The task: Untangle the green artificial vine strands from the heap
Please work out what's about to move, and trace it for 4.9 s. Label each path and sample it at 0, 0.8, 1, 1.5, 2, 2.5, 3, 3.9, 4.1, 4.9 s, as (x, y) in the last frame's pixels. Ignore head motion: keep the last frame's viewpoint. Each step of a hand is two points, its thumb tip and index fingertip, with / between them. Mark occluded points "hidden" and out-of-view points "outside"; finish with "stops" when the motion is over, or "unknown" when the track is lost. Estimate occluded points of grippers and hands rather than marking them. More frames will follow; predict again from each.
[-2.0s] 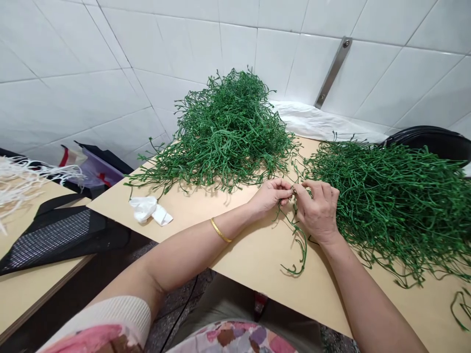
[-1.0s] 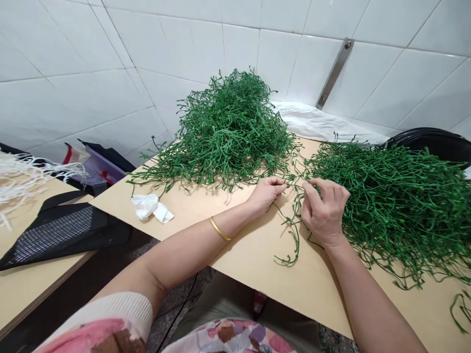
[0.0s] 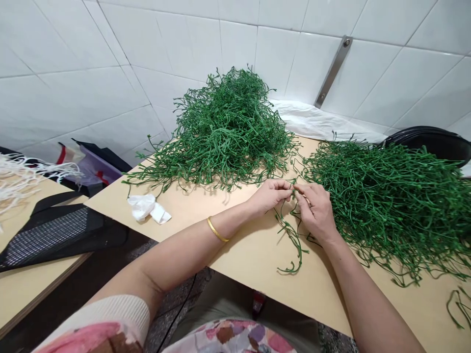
small tangle of green vine strands: (292, 226) (295, 230) (297, 230) (297, 226) (299, 226) (296, 236) (292, 225) (294, 227) (294, 229) (293, 235)
left hand: (298, 193)/(291, 197) (303, 203)/(294, 209) (304, 199)/(300, 202) (297, 197)/(292, 194) (295, 197)/(291, 196) (303, 203)/(297, 200) (296, 187)/(291, 190) (298, 194)/(294, 195) (299, 197)/(291, 198) (299, 199)/(287, 200)
right hand: (298, 195)/(292, 188) (299, 193)/(303, 205) (311, 186)/(310, 198) (299, 191)/(296, 198) (292, 198)/(297, 205) (299, 200)/(312, 207) (313, 192)/(317, 192) (301, 196)/(299, 195) stops

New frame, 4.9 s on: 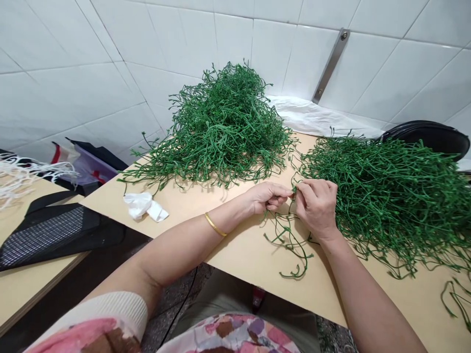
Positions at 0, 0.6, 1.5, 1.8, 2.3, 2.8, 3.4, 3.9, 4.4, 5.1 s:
small tangle of green vine strands: (290, 230) (289, 225) (292, 226) (295, 229) (292, 232) (294, 221) (288, 218) (286, 230) (299, 206) (305, 223)
single green vine strand: hidden hidden hidden hidden hidden (279, 192) (275, 178) (260, 153) (270, 123) (248, 171)
left hand: (295, 195)/(284, 196) (288, 185)/(284, 182) (293, 193)/(290, 194) (293, 187)/(287, 187) (293, 199)/(290, 202) (288, 179)/(283, 181) (275, 143)/(272, 146) (266, 115)/(260, 117) (283, 70)/(277, 71) (254, 144)/(251, 146)
right hand: (298, 192)/(293, 189) (290, 194)/(285, 190) (296, 191)/(297, 204) (313, 189)/(307, 206) (293, 192)/(289, 192) (317, 182)/(314, 182) (301, 196)/(302, 188) (287, 204)/(286, 197) (260, 243)/(258, 222) (320, 188)/(321, 179)

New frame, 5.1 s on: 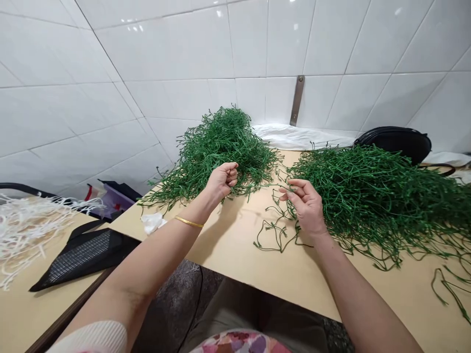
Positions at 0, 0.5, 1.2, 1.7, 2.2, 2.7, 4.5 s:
small tangle of green vine strands: (280, 222) (254, 226) (264, 198) (269, 196) stops
single green vine strand: (235, 186) (219, 186) hidden hidden hidden hidden hidden
clump of green vine strands: hidden hidden hidden hidden hidden (223, 131) (228, 120)
left hand: (238, 165)/(235, 166) (222, 155)/(220, 157) unknown
right hand: (288, 191)/(290, 184) (252, 231)/(249, 208) (255, 224)/(250, 205) (276, 202)/(279, 193) (277, 201)/(280, 197) (277, 202)/(280, 198) (276, 202)/(279, 201)

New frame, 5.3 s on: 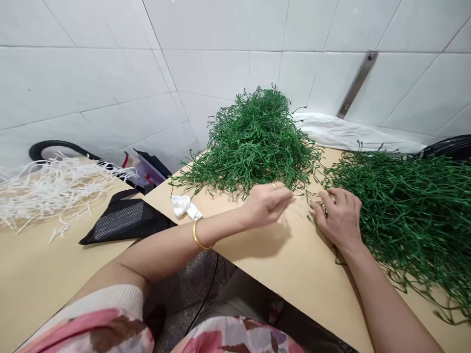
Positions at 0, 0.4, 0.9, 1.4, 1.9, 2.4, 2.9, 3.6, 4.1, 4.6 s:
clump of green vine strands: (294, 181) (285, 193) (292, 161) (319, 200) (319, 196) (319, 199) (329, 196) (330, 201) (364, 229) (376, 215)
left hand: (294, 201)/(292, 204) (279, 197)/(274, 203) (285, 145)/(282, 151) (314, 201)/(310, 193) (319, 207)/(314, 204) (314, 204)/(307, 203) (322, 186)/(315, 184) (318, 195)/(325, 172) (282, 164)/(286, 154) (273, 169)/(273, 160)
right hand: (316, 204)/(318, 195) (306, 208)/(305, 199) (304, 211)/(303, 210) (342, 197)/(330, 200) (325, 201)/(329, 189) (331, 197)/(331, 211) (339, 204)/(339, 189) (350, 200)/(347, 192) (438, 248)/(436, 236) unknown

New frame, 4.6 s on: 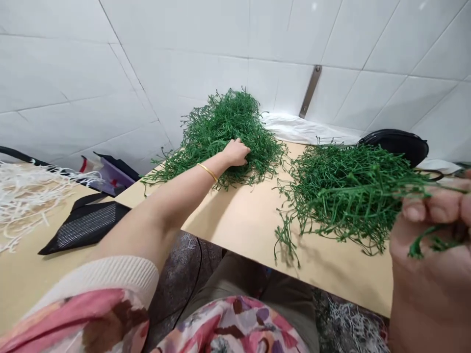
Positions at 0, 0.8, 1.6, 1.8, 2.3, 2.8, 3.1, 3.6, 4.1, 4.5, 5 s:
clump of green vine strands: (308, 183) (317, 162) (259, 198) (267, 199) (281, 187) (279, 186) (277, 183) (278, 186) (278, 186) (272, 186) (274, 190)
left hand: (245, 163)/(245, 156) (285, 202)/(284, 190) (245, 152)/(258, 138) (261, 180)/(262, 187) (278, 173)/(279, 178) (282, 181)/(284, 201) (281, 173)/(283, 178) (281, 176)/(275, 177) (280, 178)/(276, 178) (272, 175)/(272, 174) (278, 176)/(280, 175)

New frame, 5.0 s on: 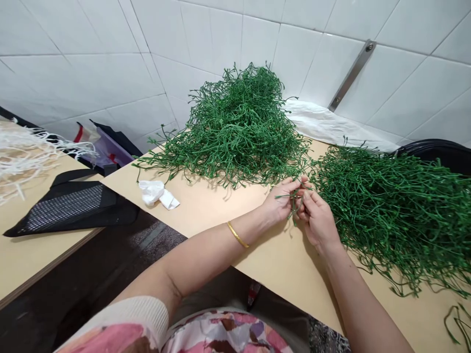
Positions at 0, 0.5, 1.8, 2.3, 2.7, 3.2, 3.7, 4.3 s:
clump of green vine strands: (296, 198) (300, 192) (313, 192) (310, 186) (305, 186) (304, 187) (311, 184) (307, 190)
left hand: (303, 181)/(305, 180) (303, 185)/(307, 184) (312, 204)/(310, 206) (298, 166)/(296, 169) (289, 170)/(289, 173) (274, 149)/(273, 162) (293, 188)/(297, 179) (299, 183)/(301, 183)
right hand: (302, 192)/(300, 196) (297, 194)/(296, 200) (317, 187)/(317, 195) (328, 189)/(326, 196) (318, 189)/(315, 201) (320, 188)/(318, 204) (333, 183)/(327, 197) (315, 191)/(316, 196)

